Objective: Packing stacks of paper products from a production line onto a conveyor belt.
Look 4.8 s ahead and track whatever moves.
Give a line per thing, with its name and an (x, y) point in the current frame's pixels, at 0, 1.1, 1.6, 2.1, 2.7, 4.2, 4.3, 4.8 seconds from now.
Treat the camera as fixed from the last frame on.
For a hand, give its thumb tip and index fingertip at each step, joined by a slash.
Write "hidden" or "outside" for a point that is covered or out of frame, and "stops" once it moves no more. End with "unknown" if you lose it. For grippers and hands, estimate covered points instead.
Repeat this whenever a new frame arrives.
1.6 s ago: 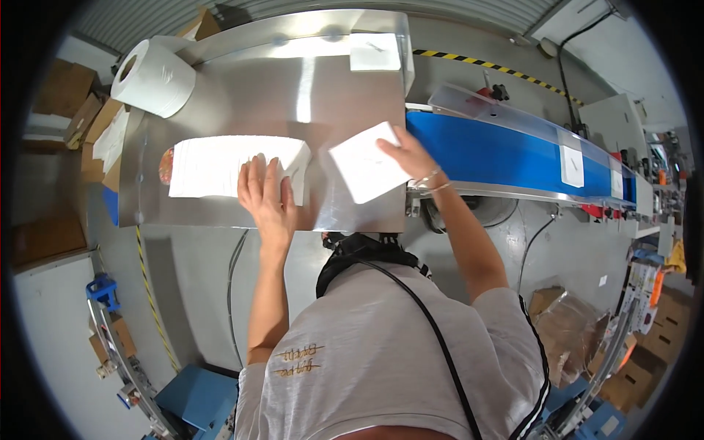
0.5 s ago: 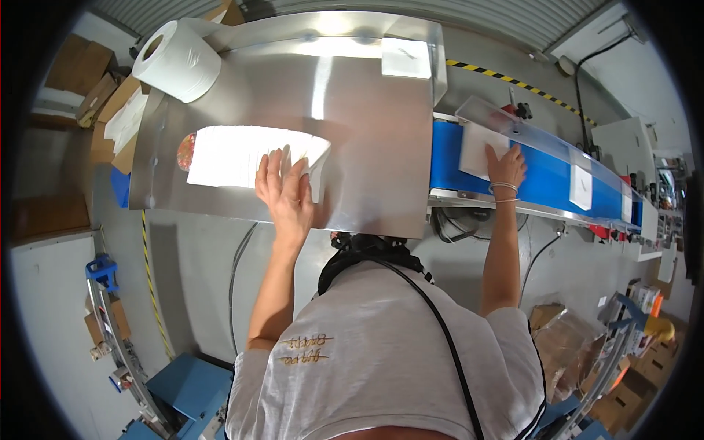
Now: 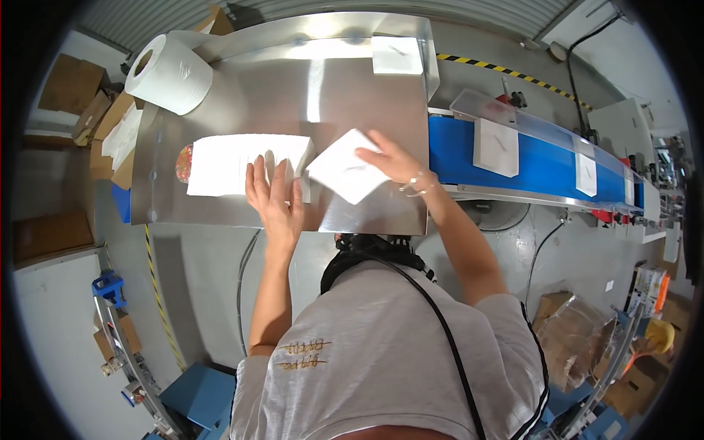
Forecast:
white napkin stack: (350, 166) (592, 176) (592, 176) (592, 176) (592, 176) hidden hidden hidden
white napkin stack: hidden (390, 151) (562, 166) (562, 166) (562, 166) (562, 166) (562, 166) hidden
white napkin stack: hidden hidden (233, 174) (439, 141) (569, 169) stops
white napkin stack: hidden hidden hidden hidden (292, 166) (561, 165) stops
white napkin stack: hidden hidden hidden hidden hidden (190, 166) (185, 171) (421, 143)
left hand: (299, 181)/(288, 161) (284, 182)/(278, 162) (288, 183)/(288, 166) (278, 178)/(275, 160) (278, 178)/(261, 159) (265, 179)/(265, 165) (265, 180)/(263, 166) (250, 175)/(247, 155)
right hand: (361, 151)/(359, 144) (416, 137)/(419, 139) (347, 157)/(341, 130) (460, 140)/(468, 134) (315, 159)/(316, 144) (371, 137)/(377, 113) (303, 161)/(297, 136) (450, 141)/(451, 131)

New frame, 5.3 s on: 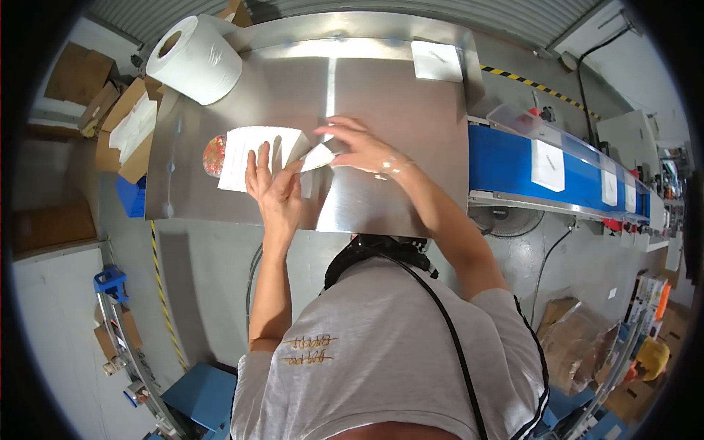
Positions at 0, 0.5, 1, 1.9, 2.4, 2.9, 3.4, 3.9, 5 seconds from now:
white napkin stack: (317, 157) (481, 145) (596, 177) (596, 177) (596, 177) (596, 177) hidden hidden hidden
white napkin stack: hidden hidden (303, 149) (305, 160) (423, 162) (299, 185) (285, 155) stops
left hand: (295, 179)/(299, 163) (275, 175)/(274, 157) (286, 175)/(285, 161) (278, 178)/(270, 157) (272, 176)/(267, 154) (271, 181)/(274, 167) (292, 191)/(281, 179) (294, 191)/(284, 164) (289, 189)/(293, 172)
right hand: (332, 162)/(322, 137) (491, 139)/(497, 138) (315, 155)/(304, 135) (324, 160)/(319, 137) (442, 153)/(440, 142) (321, 178)/(309, 167) (312, 173)/(306, 144) (311, 175)/(303, 144) (317, 168)/(308, 148)

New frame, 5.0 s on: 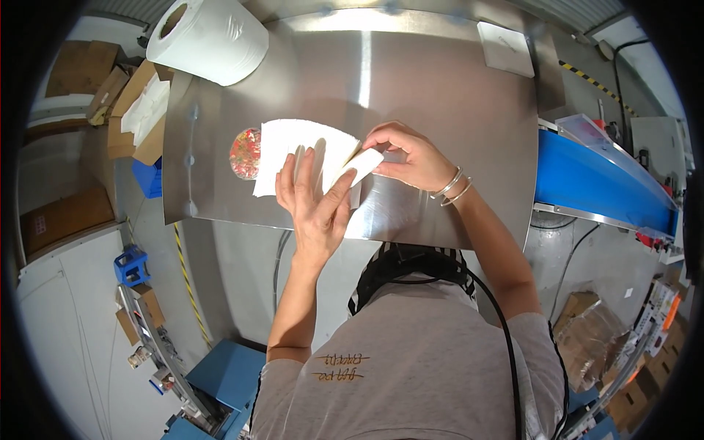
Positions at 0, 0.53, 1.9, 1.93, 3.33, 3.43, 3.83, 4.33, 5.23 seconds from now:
white napkin stack: (361, 167) (505, 168) (646, 210) (646, 210) hidden hidden hidden hidden hidden
white napkin stack: hidden hidden (560, 158) (567, 161) (675, 281) (675, 281) (675, 281) (675, 281) hidden
white napkin stack: hidden hidden hidden hidden outside outside (546, 167) (670, 292) (670, 292)
left hand: (345, 193)/(351, 175) (329, 175)/(322, 152) (313, 171)/(314, 153) (314, 171)/(316, 153) (313, 176)/(305, 167) (313, 174)/(305, 165) (295, 173)/(291, 169) (300, 185)/(297, 185) (304, 182)/(298, 177)
right hand: (378, 167)/(368, 144) (523, 151)/(524, 149) (572, 149)/(589, 151) (563, 145)/(582, 142) (366, 157)/(353, 144) (393, 152)/(383, 137) (541, 136)/(545, 132) (389, 153)/(389, 118) (337, 154)/(346, 138)

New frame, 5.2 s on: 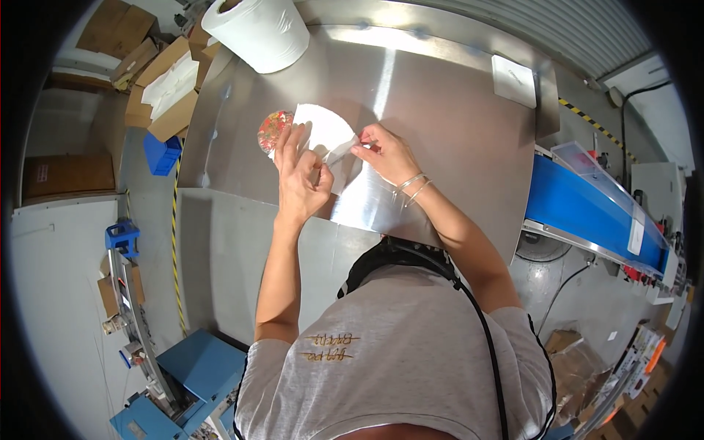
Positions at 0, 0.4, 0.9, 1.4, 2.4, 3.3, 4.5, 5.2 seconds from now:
row of white napkins: (319, 134) (322, 135) (328, 135) (500, 195) (542, 217) (548, 216) (567, 237) (566, 233)
white napkin stack: hidden hidden hidden hidden (528, 220) (526, 202) (638, 241) (638, 241)
white napkin stack: hidden hidden hidden hidden hidden hidden (558, 196) (666, 271)
left hand: (322, 167)/(318, 161) (317, 161)/(301, 126) (326, 163)/(326, 134) (461, 223)/(478, 201) (474, 233)/(496, 221) (464, 217)/(476, 196) (470, 218)/(478, 198) (463, 227)/(482, 212)
right hand: (355, 150)/(364, 138) (345, 136)/(354, 120) (354, 140)/(359, 118) (489, 205)/(494, 182) (505, 222)/(512, 197) (533, 189)/(531, 183) (575, 197)/(578, 192) (493, 217)/(493, 191)

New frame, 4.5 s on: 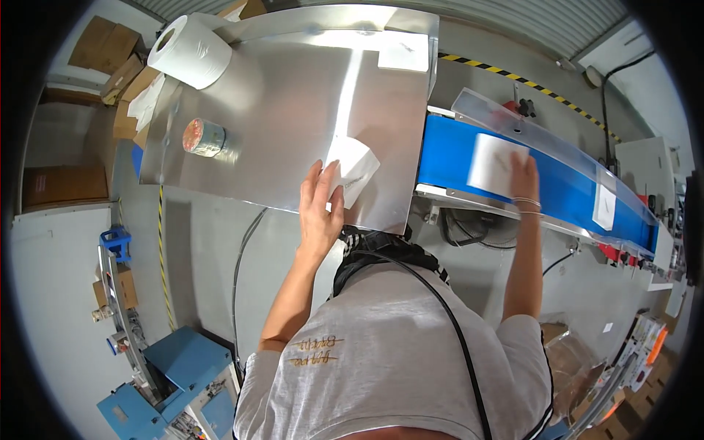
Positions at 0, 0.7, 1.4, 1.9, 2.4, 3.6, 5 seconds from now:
row of white napkins: (351, 168) (345, 163) (408, 165) (583, 246) (575, 191) (636, 270) hidden
white napkin stack: (496, 166) (652, 241) (652, 241) (652, 241) (652, 241) hidden hidden
white napkin stack: hidden (365, 169) (533, 169) (609, 209) (609, 209) (609, 209) hidden
left hand: (339, 187)/(339, 165) (335, 196)/(348, 178) (330, 179)/(337, 170) (447, 184)/(455, 182) (453, 189)/(460, 172) (401, 243)/(405, 238) (351, 425)/(354, 426)
right hand: (510, 162)/(516, 157) (368, 183)/(358, 156) (540, 161)/(547, 162) (497, 176)/(485, 159) (565, 177)/(575, 177) (359, 291)/(358, 292) (277, 333)/(276, 333)

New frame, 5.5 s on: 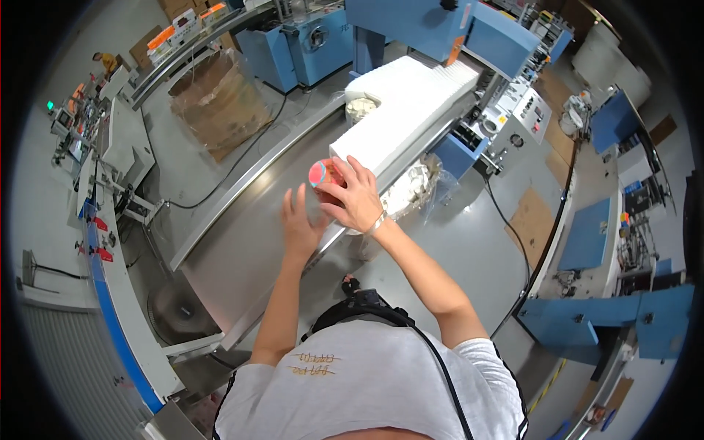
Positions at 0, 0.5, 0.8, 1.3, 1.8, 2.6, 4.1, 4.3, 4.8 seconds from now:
red cylindrical can: (327, 178) (297, 154) stops
long row of white napkins: (398, 123) (395, 119) (398, 119) (403, 122) (401, 121) (385, 139) (386, 138) (382, 138) (292, 209)
left hand: (326, 216)/(303, 187) (305, 175)/(290, 150) (350, 208)/(336, 188) (361, 194)/(331, 185) (361, 193)/(326, 181) unknown
right hand: (329, 207)/(326, 187) (362, 191)/(349, 173) (358, 200)/(349, 179) (443, 122)/(449, 112) (449, 111)/(452, 96) (452, 111)/(448, 97) (436, 96)/(437, 109) (426, 107)/(431, 119) (342, 190)/(343, 165)

